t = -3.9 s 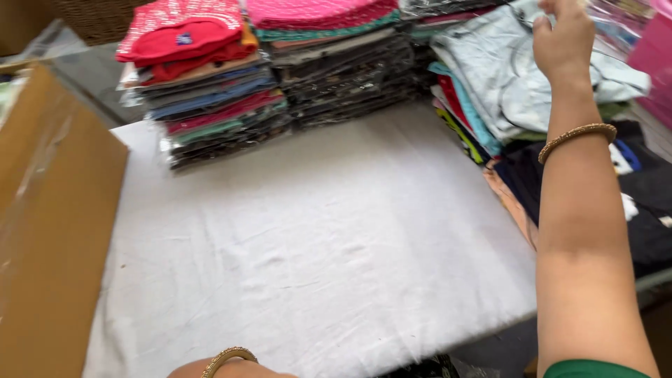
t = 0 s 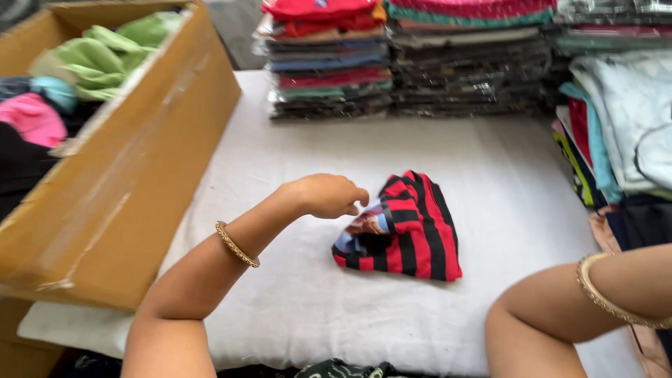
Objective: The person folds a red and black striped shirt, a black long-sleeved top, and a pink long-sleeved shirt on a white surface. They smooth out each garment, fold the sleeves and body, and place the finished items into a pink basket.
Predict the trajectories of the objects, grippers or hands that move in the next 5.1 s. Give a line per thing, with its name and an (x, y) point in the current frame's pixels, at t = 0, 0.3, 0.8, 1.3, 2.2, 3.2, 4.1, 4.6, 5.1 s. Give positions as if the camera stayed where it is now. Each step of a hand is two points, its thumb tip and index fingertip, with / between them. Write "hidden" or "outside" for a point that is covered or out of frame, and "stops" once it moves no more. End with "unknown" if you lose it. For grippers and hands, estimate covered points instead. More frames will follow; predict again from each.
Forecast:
red and black striped shirt: (404, 233) (407, 235) (353, 188) (351, 172) (448, 145) (406, 210) (432, 85) (403, 192) (400, 186)
left hand: (350, 210)/(364, 205) (382, 197)/(397, 190) (391, 227)/(387, 203) (327, 136)/(336, 128) (265, 121)/(269, 99) (254, 91)/(267, 95) (305, 61)/(296, 48) (329, 193)/(343, 173) (325, 142)/(316, 127)

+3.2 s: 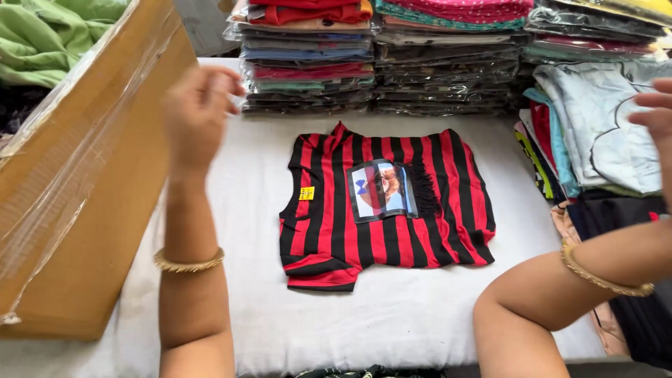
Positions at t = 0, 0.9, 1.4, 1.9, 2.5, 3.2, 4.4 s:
red and black striped shirt: (386, 205) (412, 80) (379, 187) (370, 180) (375, 185) (376, 175) (376, 176)
left hand: (225, 78)/(239, 83) (282, 48)/(273, 33) (305, 189)/(317, 167) (293, 135)/(283, 119) (302, 259)/(300, 242) (296, 173)/(301, 155) (362, 167)/(354, 140)

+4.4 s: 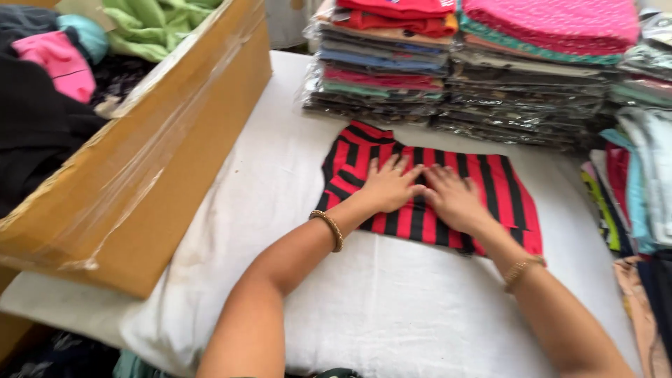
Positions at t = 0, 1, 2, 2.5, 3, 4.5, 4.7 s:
left hand: (420, 188)/(416, 160) (349, 141)/(347, 131) (361, 168)/(380, 173) (346, 161)/(343, 143) (350, 156)/(356, 145) (330, 226)/(347, 204) (330, 232)/(347, 202)
right hand: (430, 191)/(435, 167) (503, 177)/(504, 167) (469, 201)/(467, 179) (470, 200)/(469, 180) (510, 196)/(506, 185) (524, 241)/(525, 236) (521, 245)/(522, 240)

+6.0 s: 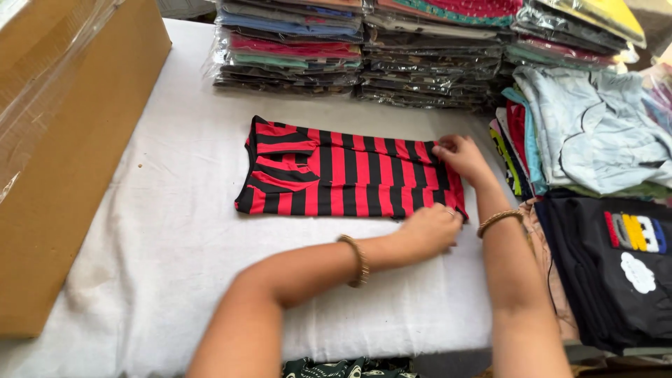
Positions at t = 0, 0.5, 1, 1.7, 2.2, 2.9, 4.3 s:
red and black striped shirt: (352, 173) (335, 176) (247, 182) (235, 178) (413, 179) outside outside
left hand: (447, 246)/(452, 219) (426, 207)/(434, 204) (250, 197)/(243, 194) (224, 197)/(213, 188) (305, 147)/(299, 128) outside outside
right hand: (436, 148)/(442, 139) (420, 137)/(421, 126) (262, 122)/(252, 112) (252, 115)/(256, 106) (473, 148)/(481, 124) outside (468, 191)/(462, 171)

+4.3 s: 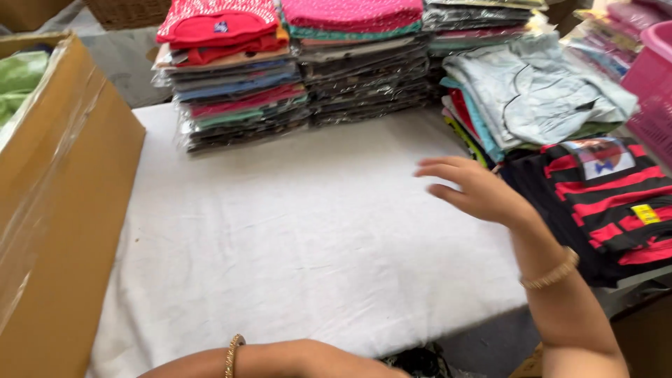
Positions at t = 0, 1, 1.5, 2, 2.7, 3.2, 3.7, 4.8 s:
black long-sleeved top: outside outside outside outside outside (322, 193) (465, 103) (355, 128)
left hand: outside (351, 344)/(365, 335) (36, 185)/(34, 167) outside outside outside unknown

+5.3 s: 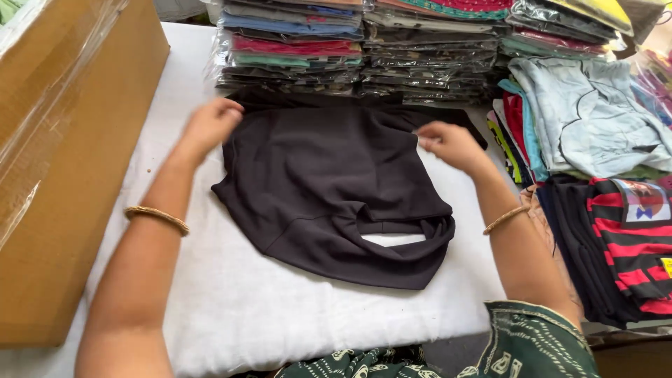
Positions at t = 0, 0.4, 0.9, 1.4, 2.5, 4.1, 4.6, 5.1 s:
black long-sleeved top: (331, 178) (340, 159) (328, 155) (322, 148) (330, 151) (314, 143) (318, 145) (323, 142)
left hand: (235, 115)/(238, 109) (287, 162)/(285, 137) (279, 156)/(276, 131) (229, 102)/(239, 99) (509, 312)/(500, 292) outside/(477, 370) outside (277, 123)/(266, 91)
right hand: (419, 144)/(416, 133) (448, 231)/(427, 196) (445, 304)/(417, 305) (395, 158)/(386, 149) (388, 150)/(393, 153) (363, 167)/(370, 165) (365, 169)/(371, 166) (405, 197)/(397, 179)

